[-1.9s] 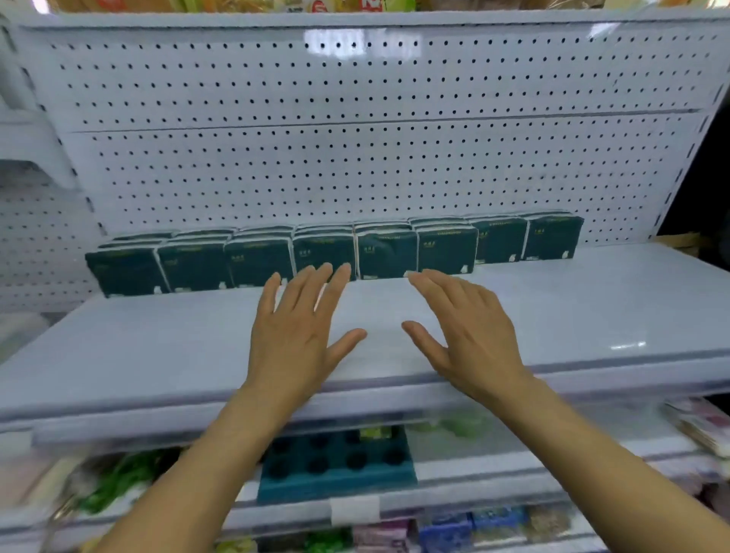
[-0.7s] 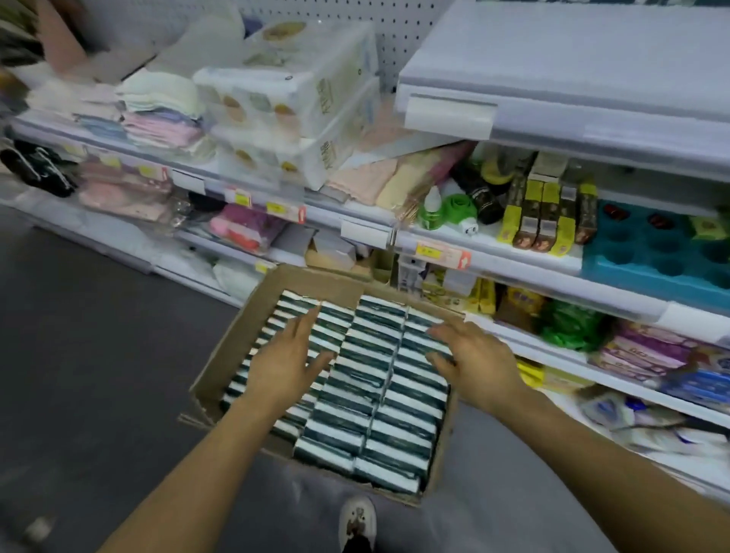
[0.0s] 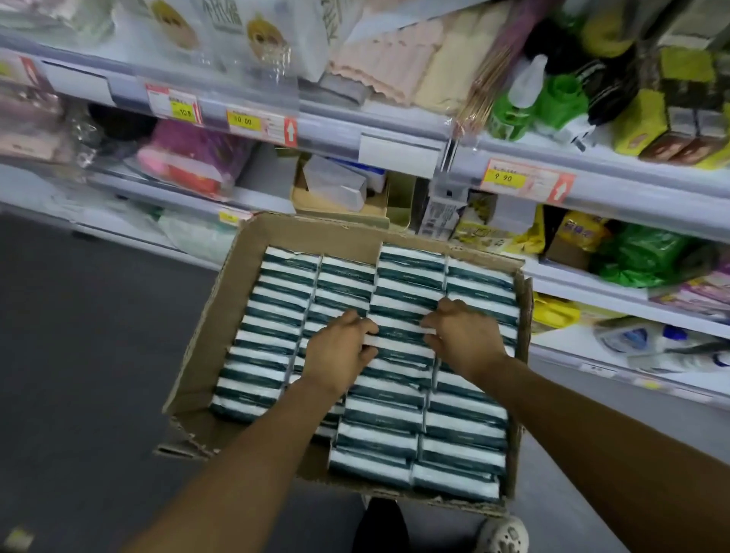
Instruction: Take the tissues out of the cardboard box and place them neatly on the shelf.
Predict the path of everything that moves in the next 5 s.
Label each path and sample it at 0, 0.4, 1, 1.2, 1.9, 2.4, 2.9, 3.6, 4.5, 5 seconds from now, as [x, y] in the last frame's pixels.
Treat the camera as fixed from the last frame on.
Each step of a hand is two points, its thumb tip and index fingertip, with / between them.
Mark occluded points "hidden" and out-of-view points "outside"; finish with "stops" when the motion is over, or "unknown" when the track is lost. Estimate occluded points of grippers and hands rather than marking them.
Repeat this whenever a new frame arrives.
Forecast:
dark green tissue pack: [401, 314] [400, 312] [510, 278] [689, 277] hidden hidden hidden outside outside outside
dark green tissue pack: [398, 344] [398, 338] [417, 343] [539, 342] hidden hidden hidden hidden hidden hidden
left hand: [376, 340]/[376, 323] [379, 346]/[377, 336] [387, 297]/[389, 285] [515, 268]/[526, 273] unknown
right hand: [425, 329]/[421, 319] [424, 324]/[423, 328] [571, 264]/[581, 276] outside unknown

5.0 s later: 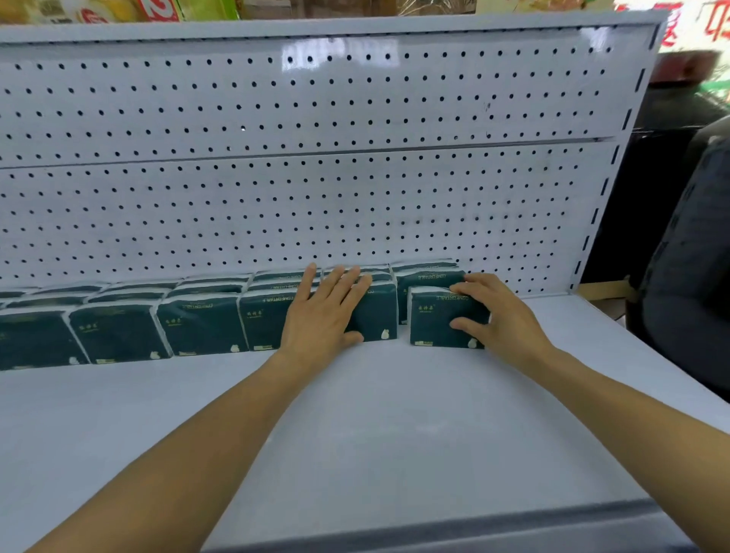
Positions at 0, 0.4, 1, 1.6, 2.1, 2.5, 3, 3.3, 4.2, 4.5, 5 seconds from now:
dark green tissue pack: [446, 317] [432, 306] [426, 310] [426, 310] hidden hidden hidden hidden hidden hidden hidden
left hand: [368, 326]/[365, 266] [364, 324]/[365, 270] [356, 326]/[334, 265] outside unknown
right hand: [454, 319]/[454, 287] [440, 305]/[439, 270] [409, 322]/[416, 264] outside outside outside outside outside outside outside outside

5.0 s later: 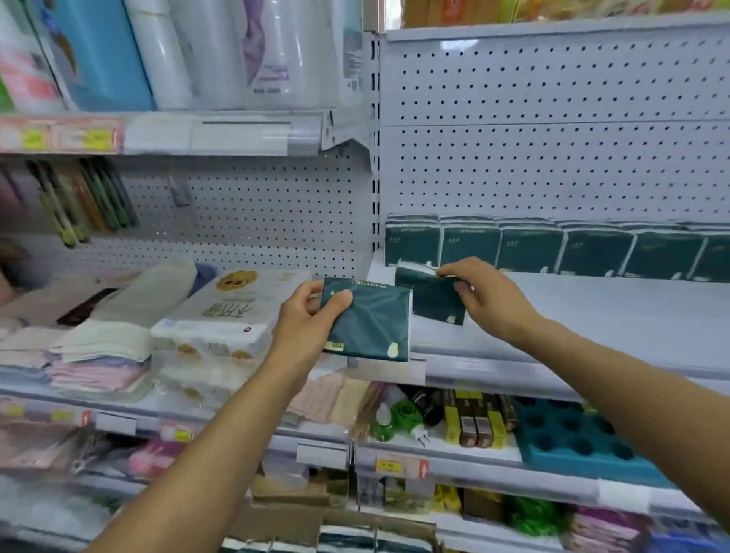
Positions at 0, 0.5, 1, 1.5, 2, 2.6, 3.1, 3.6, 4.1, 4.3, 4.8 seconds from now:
dark green tissue pack: [431, 293] [417, 266] [411, 253] stops
dark green tissue pack: [366, 320] [375, 292] [381, 284] [454, 281] [477, 263] [468, 254] stops
left hand: [346, 288]/[338, 283] [357, 266]/[347, 264] [366, 262]/[356, 260] [431, 264]/[422, 246] [420, 277]/[425, 225] [417, 270]/[421, 222] [429, 261]/[420, 210] [364, 384]/[348, 340] outside/[273, 523] outside outside
right hand: [461, 283]/[441, 271] [427, 268]/[427, 242] [423, 258]/[426, 229] [455, 283]/[449, 256] [476, 272]/[483, 237] [465, 262]/[468, 227] [458, 251]/[471, 216] [416, 378]/[419, 343] outside/[360, 551] outside outside

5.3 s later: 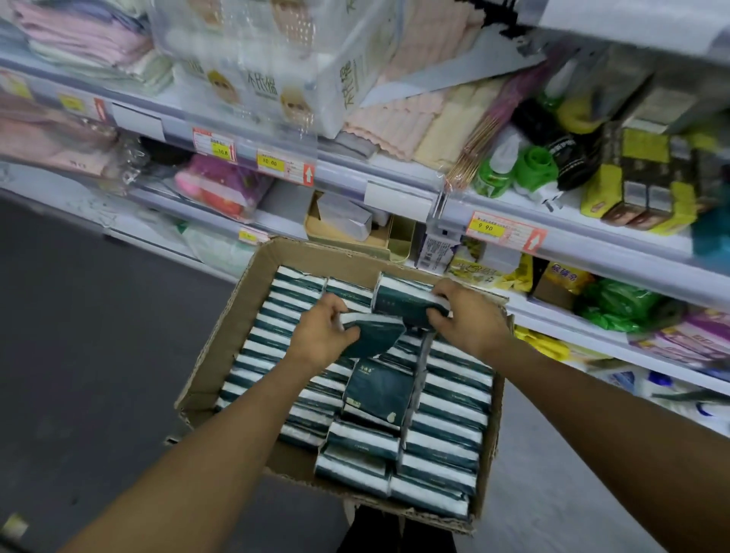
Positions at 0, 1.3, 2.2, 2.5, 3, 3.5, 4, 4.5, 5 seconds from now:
dark green tissue pack: [409, 302] hidden outside outside outside stops
dark green tissue pack: [371, 335] outside outside outside outside outside outside outside outside

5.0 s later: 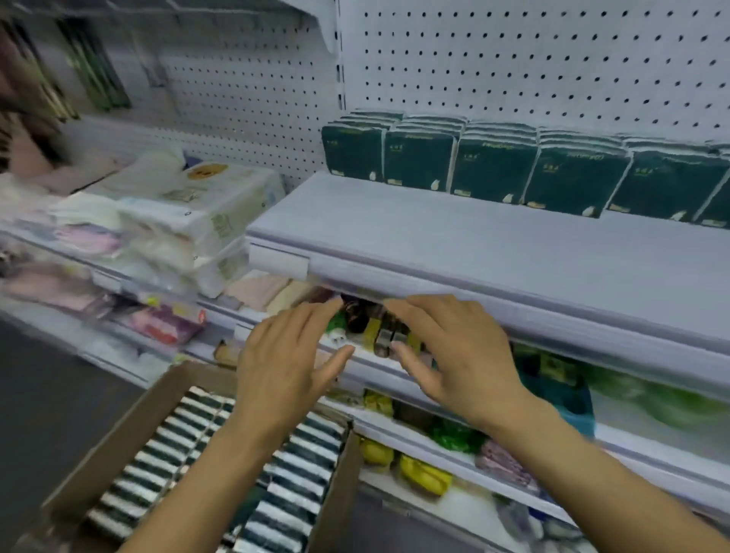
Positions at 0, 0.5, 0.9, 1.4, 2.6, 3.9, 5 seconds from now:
dark green tissue pack: hidden [230, 502] [230, 502] [228, 502] [397, 367] [699, 218] [665, 193]
dark green tissue pack: hidden [192, 549] [192, 549] [205, 549] [311, 384] [625, 220] outside
left hand: [350, 343]/[335, 301] [164, 463]/[163, 426] [174, 526]/[181, 504] outside/[202, 524] [289, 332]/[292, 352] [600, 188]/[586, 173] [716, 229]/[697, 195]
right hand: [398, 340]/[391, 302] [235, 467]/[235, 447] [235, 494]/[230, 491] [234, 514]/[251, 482] [395, 366]/[414, 362] [723, 214]/outside outside

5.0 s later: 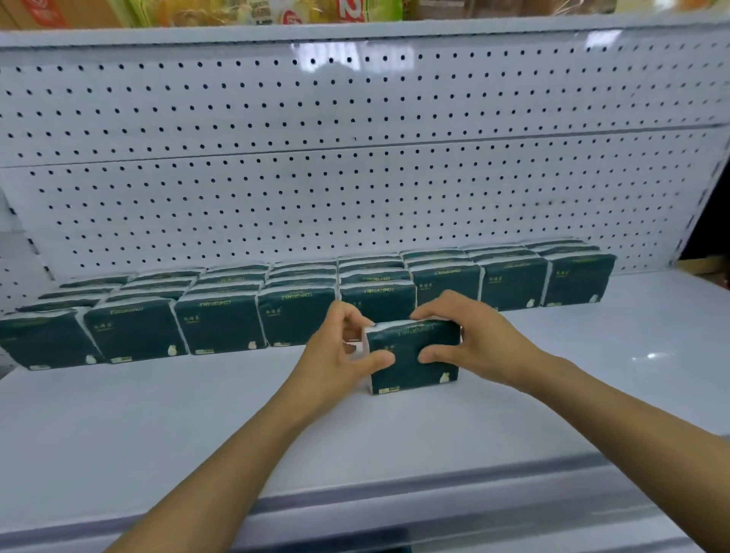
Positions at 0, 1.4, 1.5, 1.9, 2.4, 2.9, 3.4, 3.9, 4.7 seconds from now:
dark green tissue pack: [413, 355] [448, 301] stops
left hand: [391, 354]/[369, 327] [392, 337]/[363, 283] [390, 374]/[355, 318] outside outside outside outside outside outside
right hand: [419, 355]/[412, 318] [461, 325]/[474, 280] [466, 361]/[477, 313] outside outside outside outside outside outside

